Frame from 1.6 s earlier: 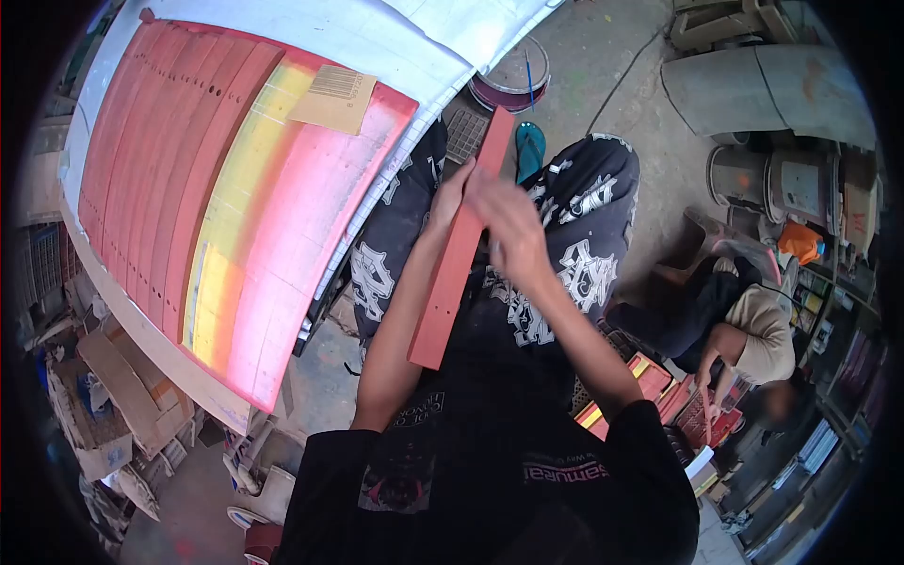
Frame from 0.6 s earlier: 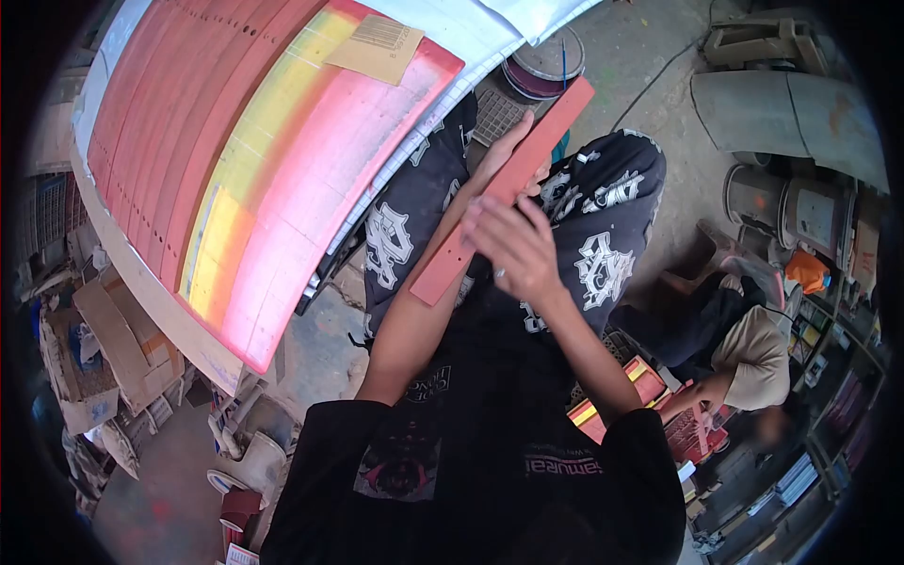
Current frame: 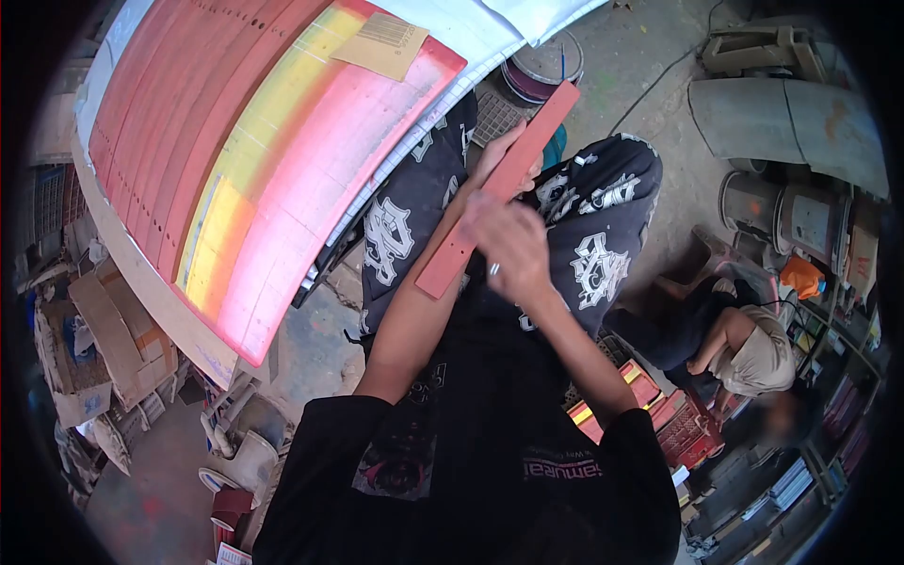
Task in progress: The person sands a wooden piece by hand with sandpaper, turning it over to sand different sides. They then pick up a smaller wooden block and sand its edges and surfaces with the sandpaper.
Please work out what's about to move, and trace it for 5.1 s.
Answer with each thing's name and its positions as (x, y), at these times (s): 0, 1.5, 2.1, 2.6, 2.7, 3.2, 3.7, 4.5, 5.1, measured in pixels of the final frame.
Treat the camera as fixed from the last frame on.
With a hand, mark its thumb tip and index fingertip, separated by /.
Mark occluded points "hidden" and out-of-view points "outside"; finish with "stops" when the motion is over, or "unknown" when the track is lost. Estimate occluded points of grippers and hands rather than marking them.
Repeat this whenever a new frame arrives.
small folded sandpaper: (470, 215) (464, 253) (493, 206) (522, 186) (556, 156) (550, 147) (557, 132) (541, 149) (499, 197)
left hand: (519, 120)/(536, 157) (519, 120)/(545, 146) (518, 126)/(541, 148) (524, 128)/(547, 148) (528, 130)/(551, 155) (524, 125)/(552, 144) (525, 128)/(550, 152) (522, 129)/(547, 159) (522, 121)/(546, 152)
right hand: (492, 245)/(471, 223) (488, 280)/(468, 263) (511, 236)/(494, 214) (541, 224)/(521, 191) (566, 186)/(557, 158) (563, 181)/(547, 147) (564, 170)/(556, 136) (560, 186)/(543, 154) (518, 230)/(496, 206)

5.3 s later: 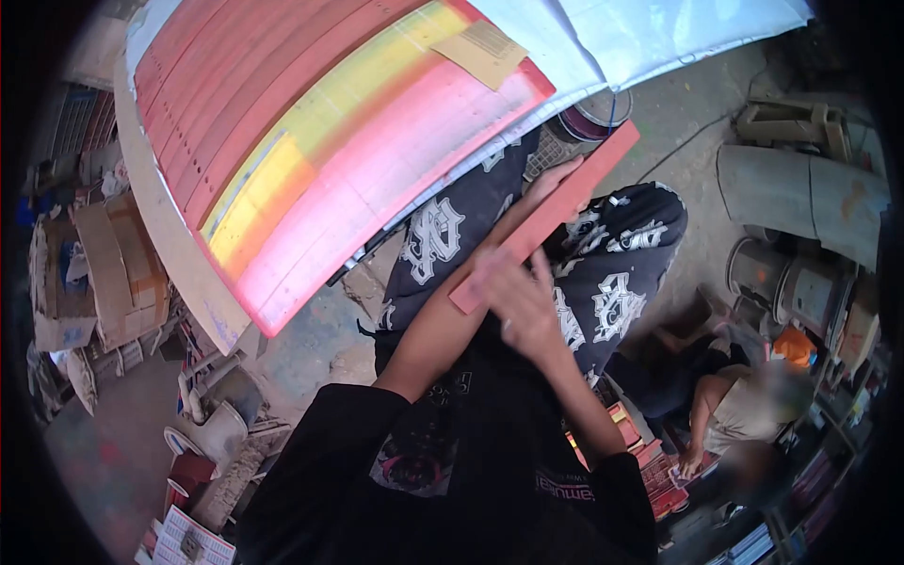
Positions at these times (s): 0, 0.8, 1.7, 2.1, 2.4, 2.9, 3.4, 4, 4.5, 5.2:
small folded sandpaper: (483, 268) (492, 274) (597, 174) (605, 166) (622, 165) (530, 250) (527, 259) (513, 276) (502, 296) (518, 267)
right hand: (504, 299)/(481, 284) (514, 303)/(490, 284) (600, 218)/(592, 175) (600, 212)/(604, 161) (623, 217)/(622, 163) (547, 287)/(527, 254) (543, 289)/(526, 263) (527, 304)/(515, 286) (520, 316)/(507, 299) (526, 301)/(511, 283)

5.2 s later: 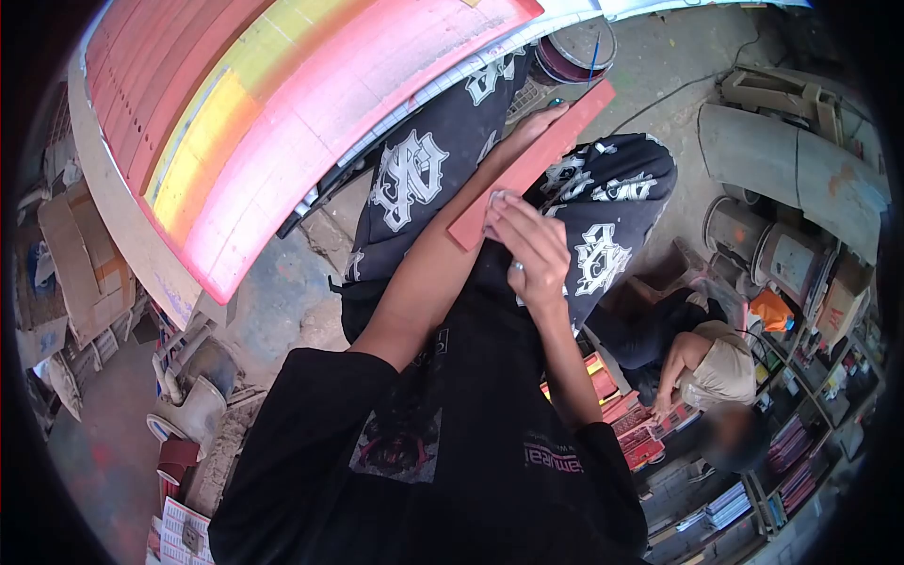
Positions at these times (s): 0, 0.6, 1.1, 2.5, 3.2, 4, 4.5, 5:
small folded sandpaper: (496, 208) (490, 202) (478, 209) (535, 152) (599, 105) (620, 98) (491, 220) (475, 228)
right hand: (505, 246)/(488, 225) (507, 236)/(484, 219) (502, 242)/(477, 215) (547, 210)/(535, 158) (601, 148)/(599, 101) (609, 139)/(613, 97) (515, 261)/(487, 229) (495, 267)/(470, 249)

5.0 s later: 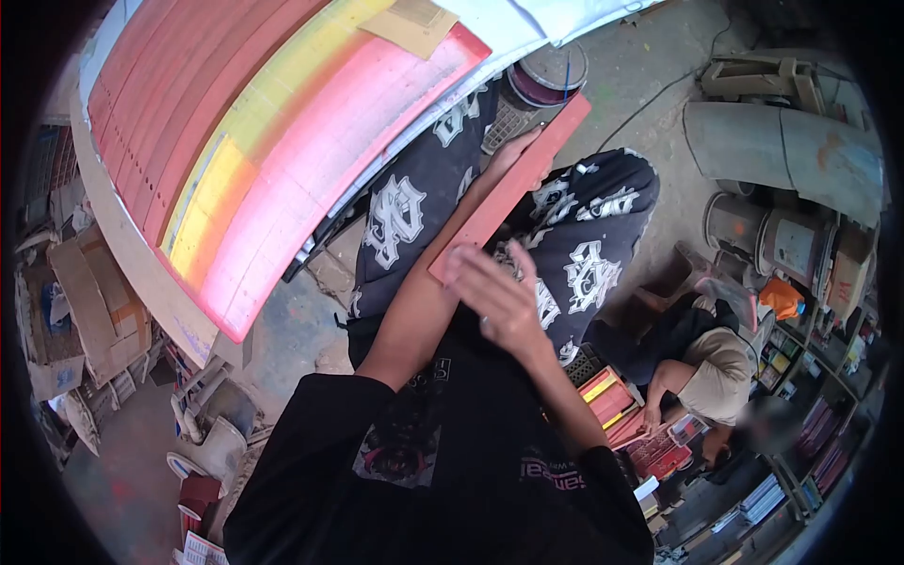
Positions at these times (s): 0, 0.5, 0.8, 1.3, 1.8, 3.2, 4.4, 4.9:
long red wooden slat: (510, 189) (527, 210) (557, 201) (563, 178) (455, 270) (439, 257) (431, 255) (438, 245)
small folded sandpaper: (459, 260) (576, 187) (624, 158) (670, 178) (547, 146) (548, 145) (540, 149) (500, 184)
left hand: (531, 128)/(556, 150) (580, 170)/(588, 163) (576, 215)/(589, 163) (557, 188)/(565, 138) (451, 259)/(471, 225) (451, 233)/(467, 211) (441, 222)/(469, 205) (452, 199)/(478, 182)
right hand: (482, 294)/(456, 279) (628, 149)/(640, 107) (617, 172)/(643, 144) (668, 198)/(678, 163) (558, 185)/(553, 143) (547, 175)/(548, 150) (531, 184)/(533, 157) (514, 208)/(511, 181)

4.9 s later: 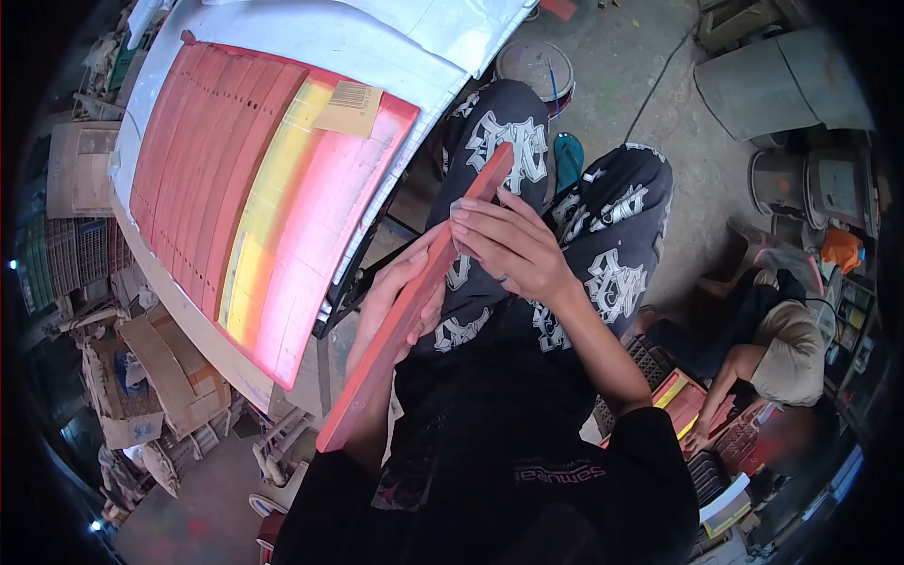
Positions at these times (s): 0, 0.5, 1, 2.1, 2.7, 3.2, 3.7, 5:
long red wooden slat: (420, 292) (424, 283) (425, 275) (424, 283) (430, 288) (427, 284) (417, 283) (445, 256)
small folded sandpaper: (460, 226) (481, 188) (457, 214) (437, 243) (455, 235) (514, 129) (498, 141) (451, 232)
left hand: (417, 252)/(451, 227) (429, 237)/(462, 212) (424, 230)/(459, 206) (421, 228)/(452, 241) (431, 235)/(467, 221) (432, 224)/(469, 220) (421, 221)/(460, 229) (458, 177)/(479, 203)
right hand: (483, 244)/(466, 222) (496, 220)/(479, 194) (481, 245)/(460, 222) (461, 273)/(443, 253) (481, 259)/(459, 238) (526, 157)/(516, 136) (507, 166)/(500, 142) (464, 257)/(446, 241)

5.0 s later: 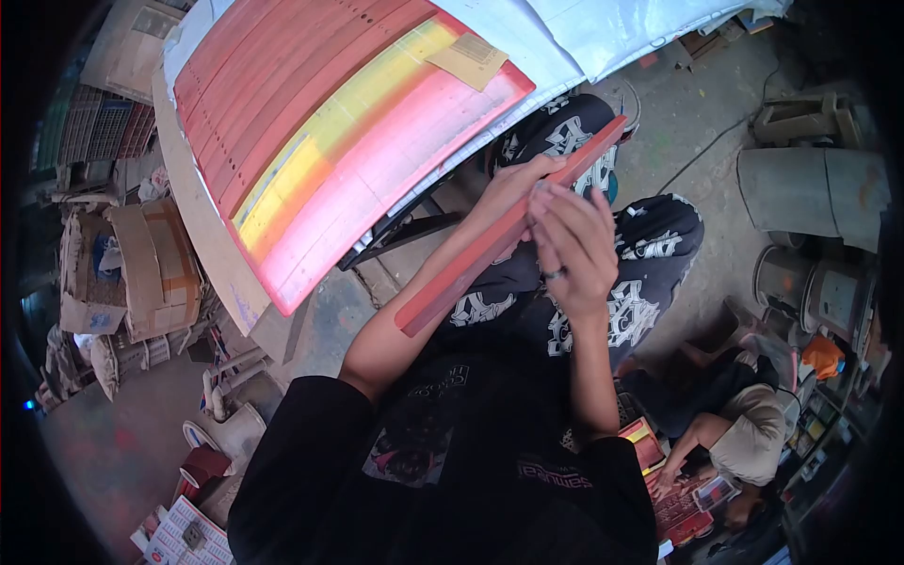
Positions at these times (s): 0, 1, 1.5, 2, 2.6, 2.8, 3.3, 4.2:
long red wooden slat: (511, 226) (517, 224) (518, 223) (505, 229) (495, 239) (487, 246) (481, 274) (488, 260)
small folded sandpaper: (538, 202) (466, 266) (419, 320) (461, 275) (549, 184) (601, 149) (580, 159) (565, 154)
left hand: (552, 159)/(559, 190) (558, 156)/(561, 187) (558, 155)/(561, 187) (543, 155)/(549, 191) (524, 178)/(541, 208) (525, 185)/(553, 202) (502, 220)/(528, 227) (496, 217)/(522, 228)
right hand: (539, 230)/(534, 207) (474, 298)/(456, 278) (443, 341)/(414, 325) (468, 299)/(454, 282) (551, 215)/(548, 191) (601, 171)/(599, 152) (583, 183)/(583, 161) (572, 188)/(569, 158)

